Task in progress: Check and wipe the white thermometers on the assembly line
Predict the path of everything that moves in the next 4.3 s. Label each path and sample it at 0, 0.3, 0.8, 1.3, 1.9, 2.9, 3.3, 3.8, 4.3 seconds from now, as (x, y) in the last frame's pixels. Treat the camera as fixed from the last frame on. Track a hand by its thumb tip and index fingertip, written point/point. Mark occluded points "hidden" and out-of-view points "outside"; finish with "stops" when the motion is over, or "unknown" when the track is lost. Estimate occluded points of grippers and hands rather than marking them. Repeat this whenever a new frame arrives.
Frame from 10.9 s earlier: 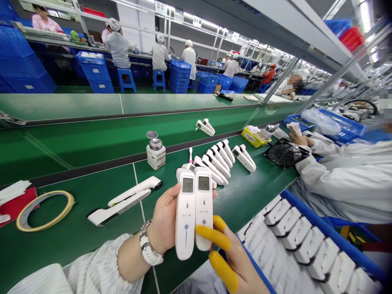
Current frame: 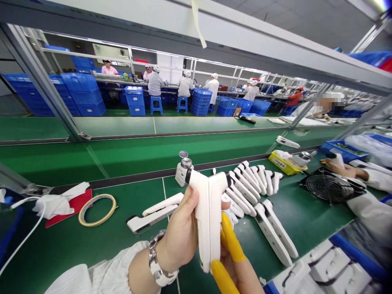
white infrared thermometer: (202, 216) (201, 225) (169, 214) (151, 202) (161, 208) (182, 223) (184, 224) (189, 229) (188, 229)
white infrared thermometer: (216, 214) (217, 218) (181, 211) (163, 196) (175, 208) (197, 226) (197, 229) (202, 236) (201, 238)
white wiping cloth: (229, 217) (229, 217) (222, 220) (198, 179) (194, 202) (219, 209) (211, 215) (219, 222) (216, 221)
left hand: (196, 186)/(219, 189) (205, 197)/(208, 186) (187, 200)/(187, 195) (166, 183)/(172, 181) (182, 205)/(180, 195) (202, 232)/(200, 215) (205, 234)/(203, 218) (209, 241)/(209, 223) (211, 238)/(208, 220)
right hand: (226, 275)/(212, 232) (220, 273)/(202, 234) (223, 217)/(226, 212) (202, 166)/(198, 161) (207, 192)/(192, 178) (227, 205)/(216, 190) (213, 204)/(204, 200) (217, 211)/(211, 210) (215, 212)/(211, 211)

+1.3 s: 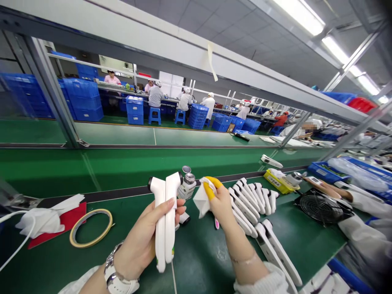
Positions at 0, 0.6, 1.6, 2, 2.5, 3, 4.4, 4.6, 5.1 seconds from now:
white infrared thermometer: (159, 222) (172, 230) (193, 247) (196, 248) (201, 255) (200, 255) (193, 248) (195, 252) (198, 260)
white infrared thermometer: (171, 216) (186, 230) (209, 251) (209, 254) (215, 263) (213, 265) (209, 254) (210, 256) (211, 273)
white wiping cloth: (203, 197) (207, 225) (234, 233) (227, 240) (234, 248) (230, 247) (255, 239) (237, 247) (232, 248)
left hand: (176, 202)/(180, 200) (195, 227)/(189, 215) (217, 258)/(210, 238) (220, 261)/(213, 241) (225, 269)/(219, 247) (227, 265)/(218, 244) (216, 258)/(213, 247) (221, 264)/(215, 241) (226, 278)/(213, 247)
right hand: (207, 184)/(202, 178) (217, 213)/(205, 199) (238, 228)/(228, 212) (224, 227)/(217, 223) (227, 234)/(222, 233) (226, 235)/(222, 234) (265, 233)/(262, 219) (234, 253)/(229, 243) (225, 243)/(222, 234)

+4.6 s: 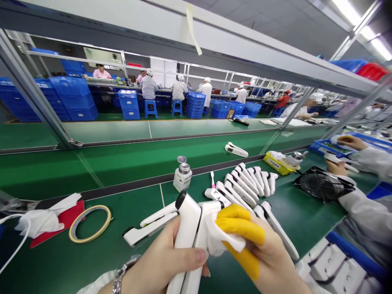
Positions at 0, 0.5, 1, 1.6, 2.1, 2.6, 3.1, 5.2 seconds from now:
white infrared thermometer: (184, 240) (190, 247) (193, 251) (196, 252) (195, 249) (178, 232) (126, 203) (209, 282)
white infrared thermometer: (200, 243) (203, 258) (207, 260) (210, 263) (209, 257) (197, 239) (145, 202) (229, 289)
white wiping cloth: (222, 234) (220, 235) (226, 242) (228, 244) (229, 242) (214, 236) stops
pair of white thermometers: (236, 149) (236, 149) (236, 149) (236, 149) (236, 149) (236, 149) (201, 154) hidden
left hand: (209, 251)/(206, 228) (215, 263)/(206, 233) (219, 275)/(212, 248) (223, 280)/(217, 250) (220, 270)/(215, 246) (198, 256)/(209, 255) (147, 199)/(158, 199) (244, 286)/(235, 256)
right hand: (224, 239)/(216, 231) (216, 229)/(212, 220) (226, 236)/(225, 239) (225, 242)/(220, 239) (222, 230)/(222, 241) (220, 179)/(218, 164) (209, 164)/(211, 161) unknown

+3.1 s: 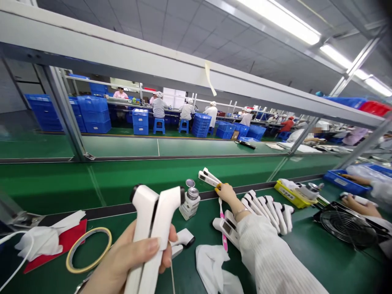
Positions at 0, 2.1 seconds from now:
white infrared thermometer: (141, 235) outside
white infrared thermometer: (159, 235) outside
left hand: (163, 233)/(171, 231) outside

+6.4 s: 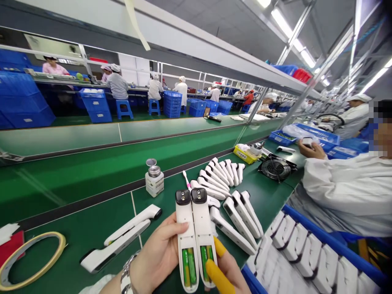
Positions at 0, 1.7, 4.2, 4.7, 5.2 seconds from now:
white infrared thermometer: (186, 239) (166, 220) (266, 256) stops
white infrared thermometer: (204, 236) (221, 235) (291, 277) (275, 268) (275, 269)
left hand: (191, 222)/(194, 206) (173, 209)/(180, 206) unknown

